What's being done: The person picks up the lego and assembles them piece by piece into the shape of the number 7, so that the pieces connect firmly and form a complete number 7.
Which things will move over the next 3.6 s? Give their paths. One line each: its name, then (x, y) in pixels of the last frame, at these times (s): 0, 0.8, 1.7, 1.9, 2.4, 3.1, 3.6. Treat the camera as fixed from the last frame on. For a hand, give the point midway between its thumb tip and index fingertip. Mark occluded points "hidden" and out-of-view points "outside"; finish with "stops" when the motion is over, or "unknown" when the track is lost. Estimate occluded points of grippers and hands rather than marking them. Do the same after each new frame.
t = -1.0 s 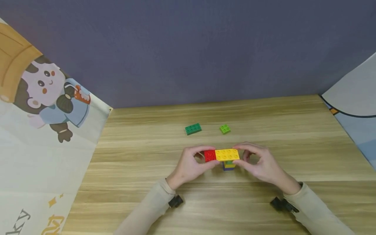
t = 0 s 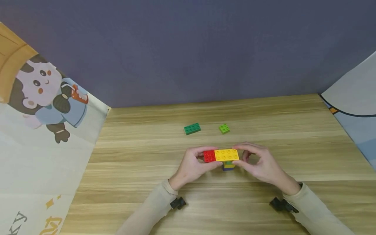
right hand: (235, 158) (236, 158) (236, 155) (236, 150) (231, 134) (217, 130) (207, 126)

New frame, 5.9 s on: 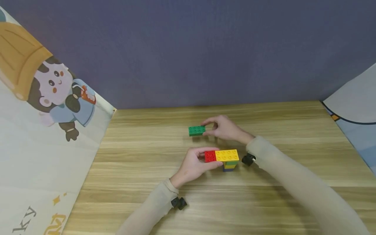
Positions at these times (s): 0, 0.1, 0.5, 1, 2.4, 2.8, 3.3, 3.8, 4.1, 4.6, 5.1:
dark green long lego brick: (197, 131) (198, 131) (201, 132) (204, 131) (216, 139) (218, 147) (221, 148) (222, 146) (221, 145) (218, 147) (218, 148)
right hand: (204, 131) (205, 131) (208, 132) (212, 131) (225, 141) (228, 148) (231, 150) (231, 147) (230, 146) (227, 148) (227, 149)

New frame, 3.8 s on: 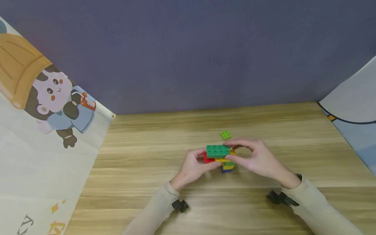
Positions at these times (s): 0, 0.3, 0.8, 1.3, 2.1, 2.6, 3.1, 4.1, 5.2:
left hand: (222, 159) (221, 158) (221, 159) (221, 160) (216, 151) (217, 152) (217, 152) (222, 155) (220, 157)

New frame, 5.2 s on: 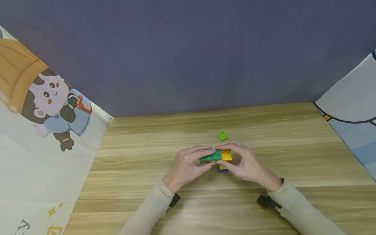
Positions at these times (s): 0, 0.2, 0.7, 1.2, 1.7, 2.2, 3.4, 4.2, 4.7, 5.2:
right hand: (219, 158) (219, 158) (220, 157) (227, 147) (228, 144) (227, 136) (225, 134) (224, 135) (225, 134) (226, 131)

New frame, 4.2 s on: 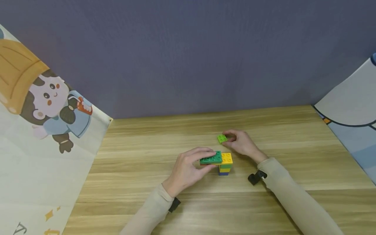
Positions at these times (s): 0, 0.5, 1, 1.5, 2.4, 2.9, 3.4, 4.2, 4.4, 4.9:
lime green square lego brick: (222, 139) (223, 138) (224, 135) (226, 135) (229, 137) (231, 142) (230, 148) (228, 154) stops
right hand: (225, 139) (225, 138) (227, 135) (229, 135) (232, 138) (234, 143) (233, 148) (230, 156) stops

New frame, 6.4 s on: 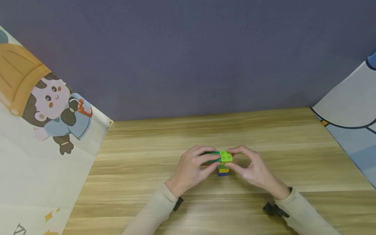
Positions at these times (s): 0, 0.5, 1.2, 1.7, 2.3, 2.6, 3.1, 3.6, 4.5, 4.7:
dark green long lego brick: (214, 157) (214, 156) (215, 154) (214, 157) (213, 156) (213, 155) (212, 154) (212, 152) (210, 150) (209, 150)
lime green square lego brick: (226, 157) (227, 157) (227, 155) (227, 154) (227, 154) (227, 153) (225, 151) (226, 150) (223, 148) (222, 148)
left hand: (222, 162) (222, 162) (222, 160) (217, 161) (215, 161) (214, 160) (213, 158) (213, 156) (212, 153) (210, 153)

